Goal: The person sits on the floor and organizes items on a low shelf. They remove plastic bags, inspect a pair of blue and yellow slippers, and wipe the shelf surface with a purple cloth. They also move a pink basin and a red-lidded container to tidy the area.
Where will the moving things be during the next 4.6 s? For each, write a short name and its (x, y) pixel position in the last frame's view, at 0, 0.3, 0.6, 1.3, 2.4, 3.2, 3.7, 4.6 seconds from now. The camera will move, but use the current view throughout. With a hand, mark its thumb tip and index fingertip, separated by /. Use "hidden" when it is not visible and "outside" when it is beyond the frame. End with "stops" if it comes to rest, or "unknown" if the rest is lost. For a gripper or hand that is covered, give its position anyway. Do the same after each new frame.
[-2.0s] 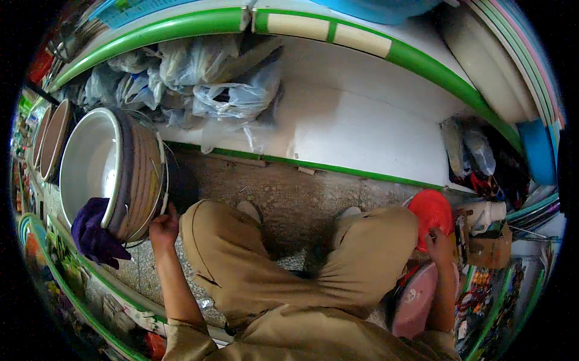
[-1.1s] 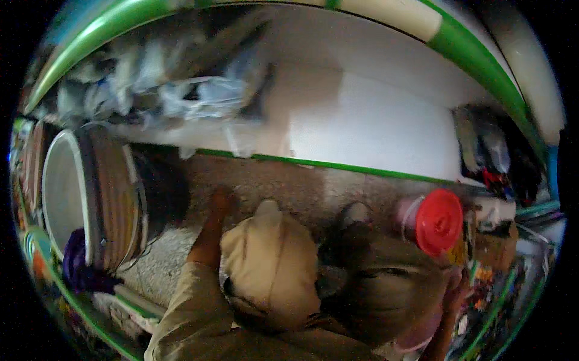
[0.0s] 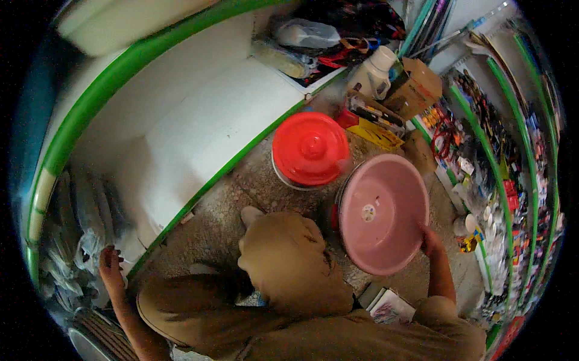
pink basin nested on a stack of buckets: (384, 214) (381, 214) (383, 220) (407, 226) hidden outside (157, 320) (154, 298)
left hand: (113, 252)/(112, 247) (165, 201)/(166, 193) (272, 182)/(269, 173) (384, 214)/(364, 220) (490, 226)/(432, 202) (119, 357)/(130, 348) (164, 341)/(164, 332) (172, 336)/(176, 336)
right hand: (420, 222)/(414, 221) (415, 234)/(404, 234) (414, 243)/(405, 242) (417, 252)/(411, 248) (473, 246)/(465, 222) (254, 271)/(243, 262) (193, 268)/(194, 262) (182, 255)/(179, 235)

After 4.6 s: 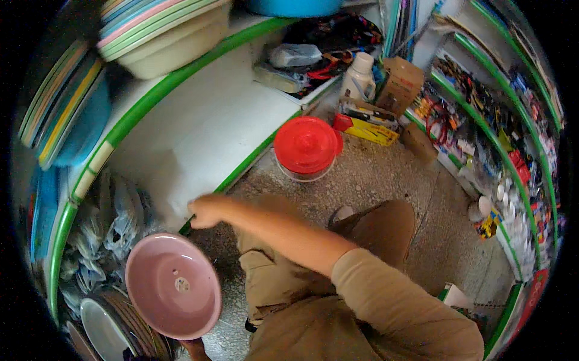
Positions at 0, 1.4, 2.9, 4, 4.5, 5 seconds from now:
pink basin nested on a stack of buckets: (174, 285) (176, 269) stops
small bucket with red lid: (306, 146) (270, 171) (224, 226) stops
loose red plastic lid: (337, 143) (337, 143) (337, 143) (324, 150) (324, 146) (247, 177)
left hand: (186, 322)/(190, 324) (244, 276)/(242, 278) (247, 284)/(245, 284) (267, 273)/(262, 275) (277, 276)/(272, 276) (246, 202)/(238, 200)
right hand: (200, 223)/(200, 210) (294, 166)/(298, 168) (361, 138)/(363, 134) (337, 148)/(341, 145) (334, 137)/(337, 134) (262, 155)/(260, 139)

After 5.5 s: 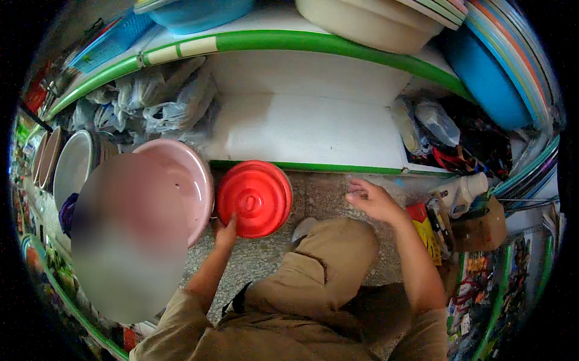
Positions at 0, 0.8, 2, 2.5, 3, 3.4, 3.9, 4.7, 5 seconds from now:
loose red plastic lid: (252, 200) (292, 184) stops
bluish-grey slippers in a plastic bag: (437, 122) (437, 122) (437, 122) (447, 131) (443, 128) (440, 122) (358, 126) (267, 103) (294, 109)
left hand: (233, 215)/(222, 212) (254, 237)/(241, 229) (302, 157)/(304, 135) (426, 130)/(443, 113) (420, 115)/(431, 107) (410, 102)/(418, 97) (304, 125)/(314, 108) (241, 129)/(233, 113) (294, 99)/(286, 88)
right hand: (349, 197)/(353, 183) (435, 220)/(431, 219) (419, 215)/(421, 208) (425, 225)/(428, 216) (426, 233)/(429, 225) (424, 232)/(426, 225) (426, 231)/(429, 217) (423, 227)/(426, 216) (417, 226)/(419, 215)

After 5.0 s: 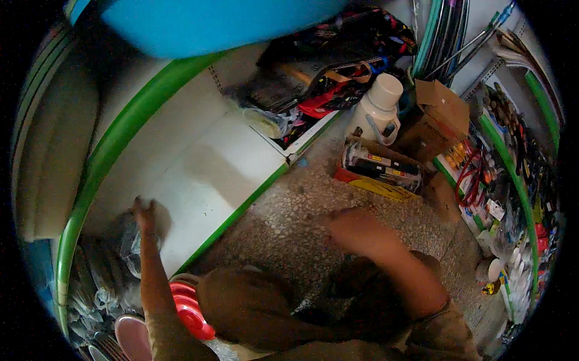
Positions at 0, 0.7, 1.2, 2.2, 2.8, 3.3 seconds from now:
yellowish slippers in a plastic bag: (264, 119) (264, 118) (222, 152) (132, 227) stops
left hand: (152, 200)/(141, 196) (264, 119)/(261, 125) (222, 159)/(226, 160) (130, 251)/(119, 260) (123, 214)/(116, 209) (264, 227)/(265, 201)
right hand: (331, 239)/(327, 221) (351, 248)/(344, 233) (348, 254)/(346, 237) (327, 237)/(324, 215) (315, 238)/(314, 227) (312, 224)/(311, 218)

